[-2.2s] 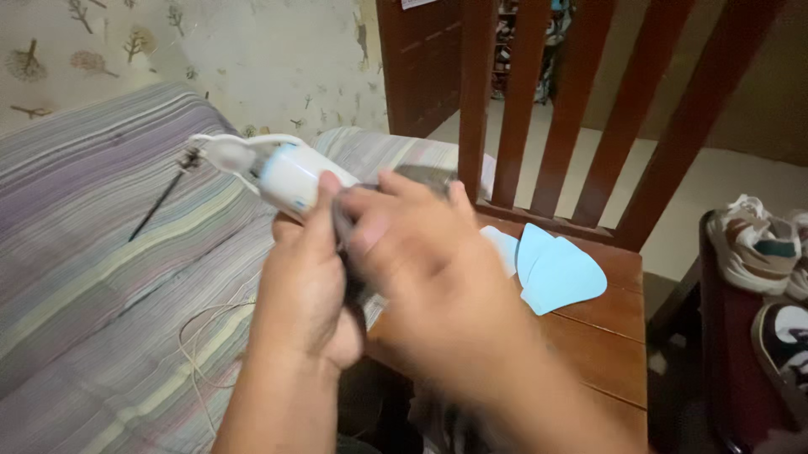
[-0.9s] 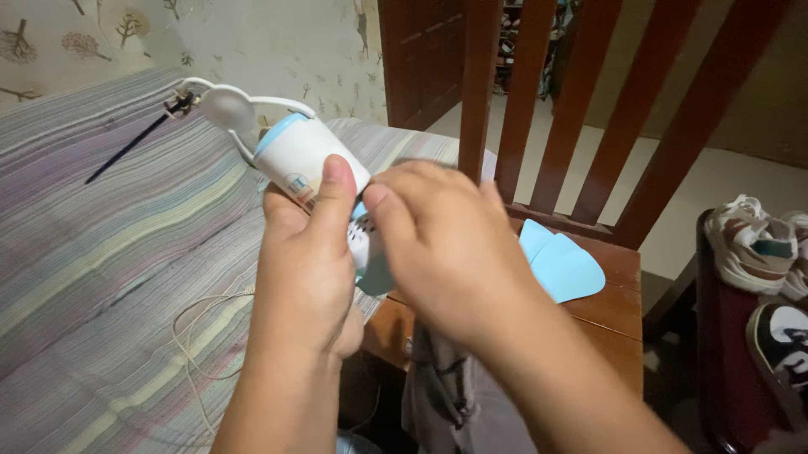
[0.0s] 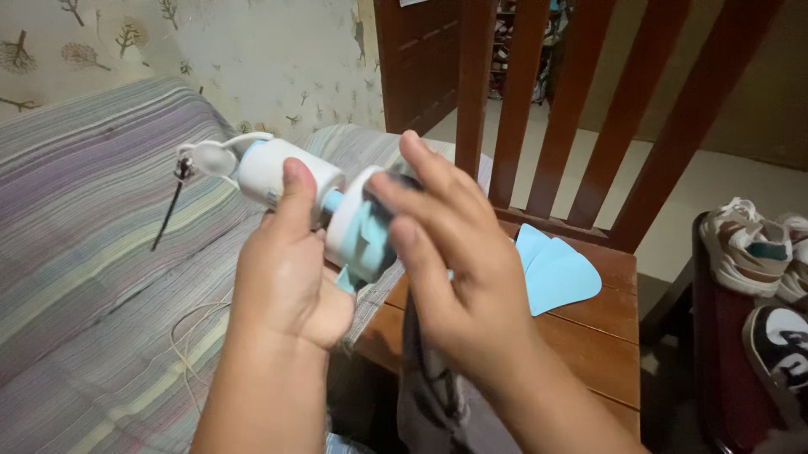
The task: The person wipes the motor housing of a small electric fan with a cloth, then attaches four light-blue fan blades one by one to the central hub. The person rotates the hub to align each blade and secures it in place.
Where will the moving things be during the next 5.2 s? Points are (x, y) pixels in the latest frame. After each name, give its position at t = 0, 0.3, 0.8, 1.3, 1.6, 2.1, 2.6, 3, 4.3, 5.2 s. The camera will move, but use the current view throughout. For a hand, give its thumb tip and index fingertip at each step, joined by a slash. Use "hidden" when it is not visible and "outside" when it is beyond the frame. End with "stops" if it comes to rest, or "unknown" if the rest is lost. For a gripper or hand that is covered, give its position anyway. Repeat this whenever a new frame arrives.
white and light-blue fan motor body: (328, 199) (330, 193) (360, 210) (357, 201) (373, 201) (336, 196) (322, 191) (309, 198) (336, 197) (367, 206)
gray cloth: (436, 378) (461, 331) (441, 342) (435, 348) (449, 351) (446, 406) (447, 397) (425, 431) (459, 328) (443, 354)
left hand: (286, 164)/(332, 170) (281, 154)/(329, 157) (297, 165)/(376, 172) (293, 146)/(362, 153) (363, 168)/(395, 174) (326, 149)/(340, 152) (330, 163)/(303, 149) (319, 156)/(283, 153) (320, 165)/(326, 150) (356, 165)/(391, 174)
right hand: (402, 229)/(386, 185) (504, 155)/(480, 163) (449, 160)/(413, 167) (464, 162)/(437, 176) (488, 138)/(469, 184) (384, 199)/(383, 182) (383, 188)/(377, 192) (365, 244)/(370, 199) (494, 131)/(481, 146) (481, 150)/(418, 173)

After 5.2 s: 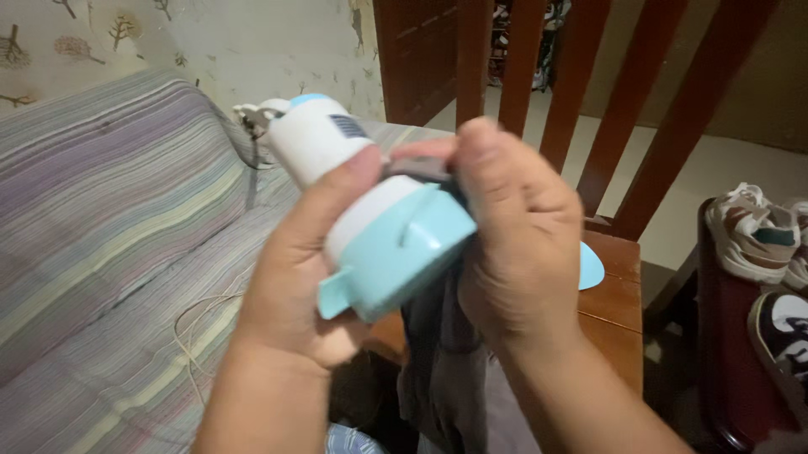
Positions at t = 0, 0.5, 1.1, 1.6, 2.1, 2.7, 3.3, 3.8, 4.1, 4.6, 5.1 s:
white and light-blue fan motor body: (366, 202) (382, 204) (348, 212) (359, 212) (312, 193) (303, 193) (316, 179) (392, 221) (351, 186) (371, 210) (361, 215)
gray cloth: (444, 353) (457, 355) (459, 339) (464, 333) (436, 410) (416, 409) (419, 412) (493, 316) (460, 391) (472, 345) (478, 336)
left hand: (354, 160)/(390, 169) (384, 163)/(415, 177) (306, 155)/(349, 160) (322, 151)/(368, 160) (310, 141)/(346, 142) (303, 148)/(333, 157) (328, 143)/(337, 148) (338, 148)/(392, 159) (296, 149)/(393, 157) (281, 111)/(380, 135) (265, 131)/(347, 148)
right hand: (483, 143)/(418, 167) (517, 99)/(494, 161) (445, 173)/(412, 165) (467, 169)/(455, 142) (378, 204)/(379, 169) (377, 239)/(365, 190) (361, 259)/(378, 234) (477, 86)/(480, 72) (379, 217)/(373, 199) (427, 195)/(408, 188) (485, 175)/(468, 182)

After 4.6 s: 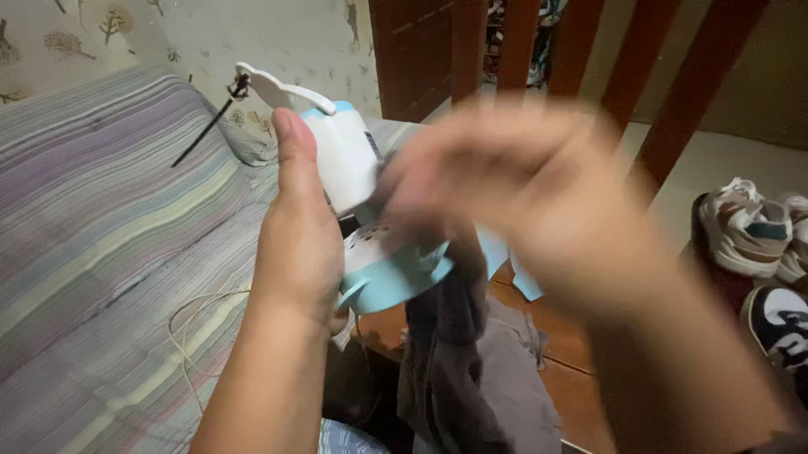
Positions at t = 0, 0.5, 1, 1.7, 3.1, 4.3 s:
white and light-blue fan motor body: (360, 202) (350, 207) (349, 206) (344, 216) (382, 183) (366, 195)
gray cloth: (461, 334) (470, 326) (445, 321) (446, 323) (457, 339) (452, 313)
left hand: (264, 101)/(368, 127) (249, 124)/(336, 140) (316, 134)/(356, 150) (276, 129)/(349, 155) (382, 145)/(404, 154) (369, 168)/(384, 175)
right hand: (413, 185)/(395, 178) (474, 166)/(458, 173) (462, 152)/(433, 168) (468, 167)/(438, 173) (486, 163)/(478, 163) (532, 154)/(524, 151)

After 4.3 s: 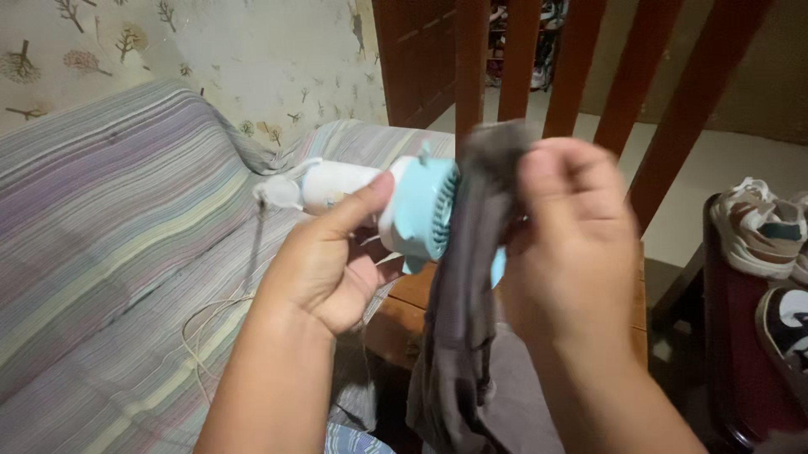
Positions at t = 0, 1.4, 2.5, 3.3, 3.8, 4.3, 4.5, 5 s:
white and light-blue fan motor body: (376, 198) (371, 166) (362, 164) (371, 171) (369, 160) (361, 158) (362, 157) (348, 168)
gray cloth: (461, 315) (453, 364) (457, 344) (463, 325) (467, 334) (472, 326) (474, 330) (479, 306)
left hand: (380, 173)/(395, 178) (360, 157)/(379, 148) (355, 155)/(372, 146) (360, 167)/(377, 161) (351, 157)/(371, 146) (349, 156)/(360, 143) (352, 151)/(371, 140) (364, 159)/(352, 137)
right hand: (541, 159)/(533, 155) (449, 184)/(455, 137) (471, 192)/(458, 132) (470, 147)/(461, 105) (472, 172)/(464, 137) (480, 171)/(468, 143) (473, 142)/(463, 110) (515, 153)/(507, 114)

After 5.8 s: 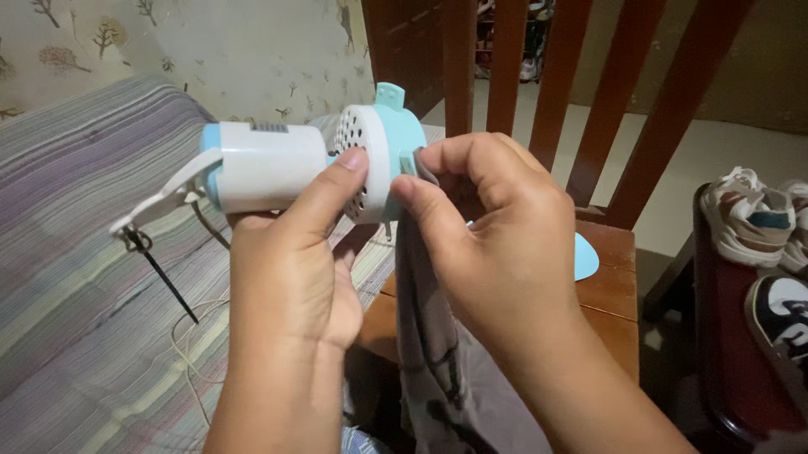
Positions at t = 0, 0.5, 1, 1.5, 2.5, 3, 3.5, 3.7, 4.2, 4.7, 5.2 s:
white and light-blue fan motor body: (316, 166) (310, 166) (306, 165) (318, 158) (347, 187) (351, 191) (354, 207) (341, 206) (345, 204) (334, 211) (310, 210)
gray cloth: (436, 340) (442, 322) (425, 352) (428, 346) (452, 333) (459, 336) (460, 349) (463, 362) (467, 314) (467, 315) (466, 307)
left hand: (350, 158)/(331, 137) (367, 168)/(278, 136) (371, 167)/(257, 138) (387, 164)/(261, 121) (413, 231)/(319, 143) (405, 223)/(342, 140) (344, 154)/(356, 144) (330, 159)/(343, 147) (333, 153)/(340, 134) (290, 141)/(350, 161) (238, 126)/(310, 142)
right hand: (409, 183)/(426, 172) (447, 136)/(460, 132) (407, 211)/(409, 188) (420, 180)/(416, 155) (425, 166)/(417, 151) (435, 177)/(423, 154) (412, 156)/(403, 136) (393, 229)/(392, 214) (436, 181)/(432, 174) (448, 178)/(437, 163) (461, 196)/(443, 175)

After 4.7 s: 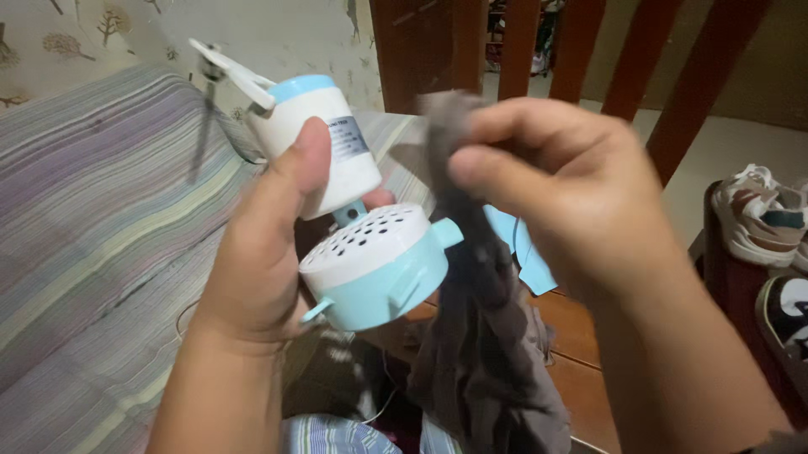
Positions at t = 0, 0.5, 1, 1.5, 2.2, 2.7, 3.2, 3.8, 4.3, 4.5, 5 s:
white and light-blue fan motor body: (346, 202) (321, 200) (364, 201) (362, 201) (338, 181) (311, 180) (349, 186) (347, 184) (369, 177) (383, 190) (321, 178)
gray cloth: (480, 309) (479, 301) (477, 324) (478, 321) (474, 323) (476, 305) (465, 330) (466, 328) (466, 336) (473, 342) (461, 322)
left hand: (303, 129)/(362, 151) (250, 113)/(322, 131) (344, 166)/(386, 187) (351, 194)/(374, 176) (411, 212)/(296, 104) (388, 207)/(251, 112) (430, 228)/(325, 142) (434, 227)/(310, 100) (425, 220)/(347, 120) (434, 235)/(354, 132) (381, 189)/(301, 132)
right hand: (463, 169)/(451, 154) (475, 188)/(458, 166) (468, 198)/(461, 173) (459, 190)/(437, 168) (445, 155)/(443, 163) (475, 165)/(459, 134) (446, 173)/(439, 193) (441, 166)/(434, 202) (458, 173)/(452, 197) (457, 173)/(455, 211) (484, 167)/(466, 160)

